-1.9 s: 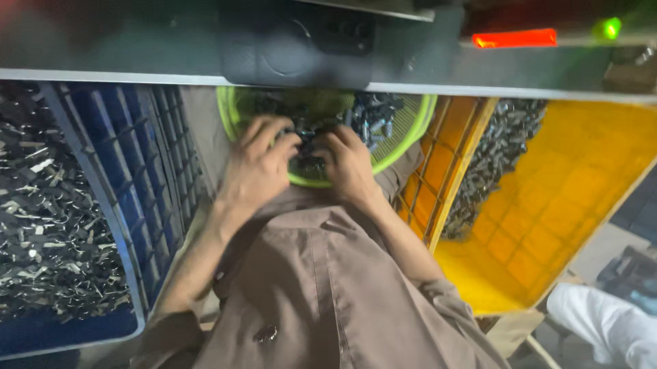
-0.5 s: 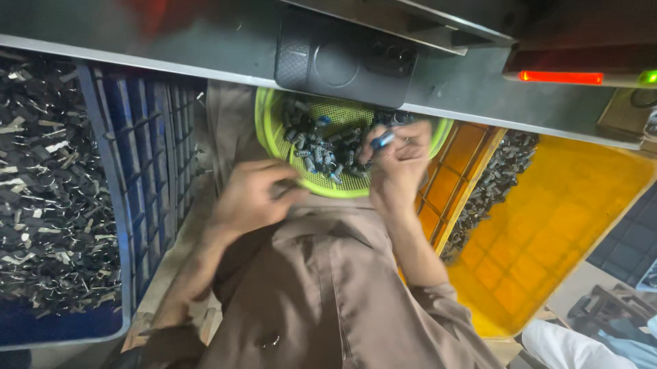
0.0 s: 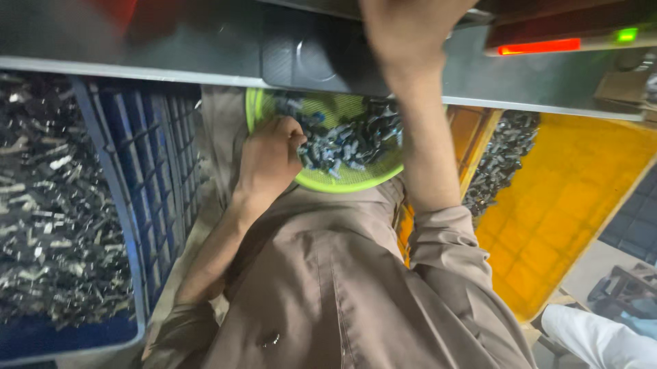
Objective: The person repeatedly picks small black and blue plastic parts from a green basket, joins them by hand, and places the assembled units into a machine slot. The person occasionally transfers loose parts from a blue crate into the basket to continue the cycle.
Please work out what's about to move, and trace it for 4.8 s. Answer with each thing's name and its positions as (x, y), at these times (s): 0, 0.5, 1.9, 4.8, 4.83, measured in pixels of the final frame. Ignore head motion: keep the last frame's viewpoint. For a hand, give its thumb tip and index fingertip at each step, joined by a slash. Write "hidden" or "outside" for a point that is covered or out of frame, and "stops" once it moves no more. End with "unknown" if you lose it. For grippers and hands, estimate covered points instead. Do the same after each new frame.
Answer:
left hand: (301, 135)/(298, 131) (330, 131)/(327, 123) (315, 157)/(311, 152) (177, 150)/(196, 143) (186, 162)/(203, 151)

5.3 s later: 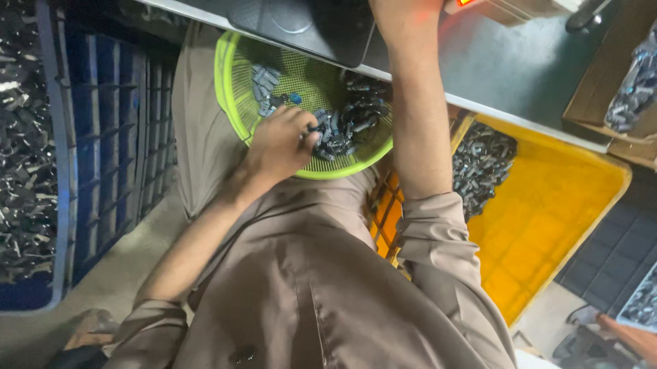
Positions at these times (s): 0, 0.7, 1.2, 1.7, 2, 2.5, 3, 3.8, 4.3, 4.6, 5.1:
small blue-grey plastic part: hidden hidden (291, 113) (320, 114) (342, 113) outside hidden hidden hidden hidden hidden
small blue-grey plastic part: hidden hidden hidden hidden hidden hidden hidden (302, 111) (307, 117) (321, 127) (318, 126)
handful of black metal clips: hidden hidden (261, 115) (279, 121) (278, 121) (271, 102) (268, 108) (263, 120) (259, 133) (271, 140) (273, 136)
left hand: (319, 135)/(313, 126) (347, 107)/(348, 104) (284, 132)/(292, 124) (301, 120)/(295, 113) (303, 118)/(299, 115) (269, 92)/(280, 102) (259, 100)/(262, 117) (281, 116)/(278, 106) (281, 126)/(272, 118) (295, 125)/(288, 123) (298, 127)/(293, 130)

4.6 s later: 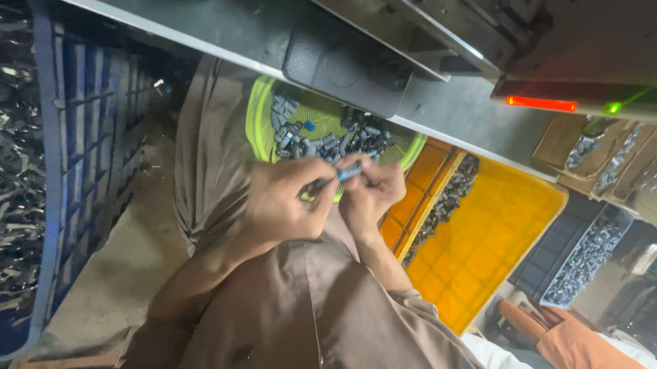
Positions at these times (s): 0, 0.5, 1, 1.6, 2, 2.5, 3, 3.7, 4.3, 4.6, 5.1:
small blue-grey plastic part: (350, 171) (337, 162) (388, 150) (353, 147) hidden hidden hidden hidden hidden hidden hidden
small blue-grey plastic part: hidden hidden hidden (324, 153) (324, 153) (329, 162) (352, 144) hidden hidden hidden hidden
small blue-grey plastic part: hidden hidden hidden hidden hidden hidden hidden hidden (313, 152) (322, 148) (366, 131)
handful of black metal clips: (313, 189) (299, 174) (281, 170) (281, 177) (286, 172) (292, 166) (272, 177) (273, 170) (274, 163) (279, 164) (267, 188)
left hand: (335, 175)/(331, 174) (323, 166)/(317, 169) (320, 170)/(302, 171) (309, 168)/(303, 182) (307, 166)/(302, 181) (315, 163)/(311, 159) (300, 167)/(296, 172) (273, 180)/(270, 196) (293, 162)/(298, 138) (290, 166)/(298, 132) (297, 205)/(310, 187)
right hand: (349, 167)/(367, 165) (337, 161)/(353, 160) (382, 151)/(397, 147) (353, 150)/(365, 144) (333, 162)/(342, 141) (328, 163)/(341, 157) (357, 138)/(367, 132) (449, 21)/(450, 26) (313, 153)/(320, 141) (327, 143)/(346, 140) (370, 133)/(385, 126)

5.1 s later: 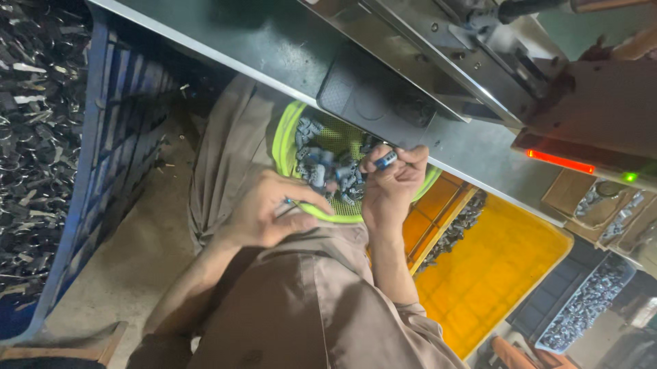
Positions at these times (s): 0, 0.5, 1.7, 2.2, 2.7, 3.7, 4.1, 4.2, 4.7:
small blue-grey plastic part: (385, 160) (492, 10) hidden hidden hidden hidden hidden hidden hidden
small blue-grey plastic part: hidden hidden (334, 172) (374, 151) hidden hidden hidden hidden hidden
small blue-grey plastic part: hidden hidden hidden hidden hidden (330, 197) (369, 158) (456, 120) hidden
handful of black metal clips: (286, 206) (279, 198) (296, 184) (290, 194) (292, 196) (295, 202) (284, 190) hidden hidden
left hand: (313, 225)/(327, 208) (310, 201)/(314, 198) (314, 182)/(317, 171) (310, 191)/(310, 187) (291, 192)/(289, 202) (321, 200)/(321, 189) (307, 196)/(310, 190) (305, 196)/(309, 202) (306, 214)/(306, 220)
right hand: (389, 163)/(403, 157) (494, 36)/(517, 31) (326, 176)/(337, 164) (373, 150)/(390, 150) (474, 45)/(481, 17) (336, 192)/(354, 190) (374, 153)/(390, 148) (455, 104)/(483, 114) (477, 59)/(488, 58)

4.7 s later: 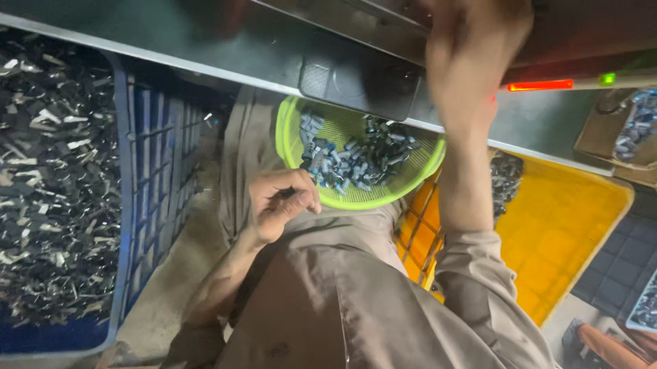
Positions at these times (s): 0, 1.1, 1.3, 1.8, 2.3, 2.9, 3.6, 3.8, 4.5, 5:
small blue-grey plastic part: hidden (363, 131) (440, 55) hidden hidden hidden hidden hidden hidden hidden
small blue-grey plastic part: hidden hidden hidden hidden hidden (322, 175) (334, 159) (361, 143) outside hidden
handful of black metal clips: hidden (273, 195) (274, 195) (278, 198) (283, 202) (292, 182) (278, 196) (256, 190) (268, 196) (281, 191)
left hand: (308, 196)/(311, 204) (298, 187)/(298, 199) (299, 183)/(299, 201) (301, 188)/(296, 205) (303, 207)/(297, 216) (307, 186)/(308, 168) (298, 186)/(292, 182) (291, 186)/(284, 188) (292, 194)/(283, 181) (294, 188)/(284, 163)
right hand: (436, 6)/(444, 1) (365, 111)/(378, 119) (427, 46)/(462, 52) outside unknown

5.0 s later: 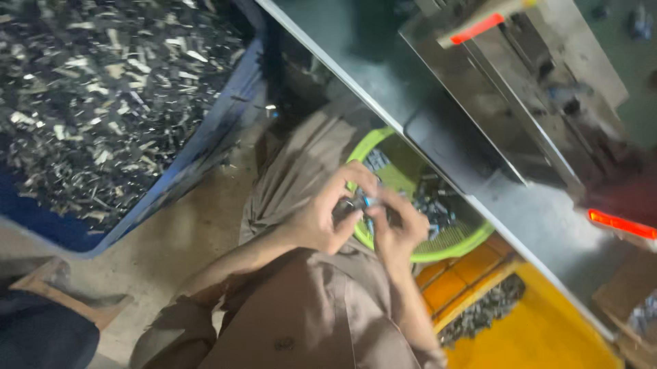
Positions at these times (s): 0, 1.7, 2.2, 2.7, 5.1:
left hand: (355, 211)/(365, 187) (188, 69)/(162, 21) (91, 157)/(54, 132) (185, 159)/(184, 145) unknown
right hand: (374, 203)/(382, 192) (574, 108)/(580, 101) (567, 127)/(573, 108) (430, 206)/(426, 201) unknown

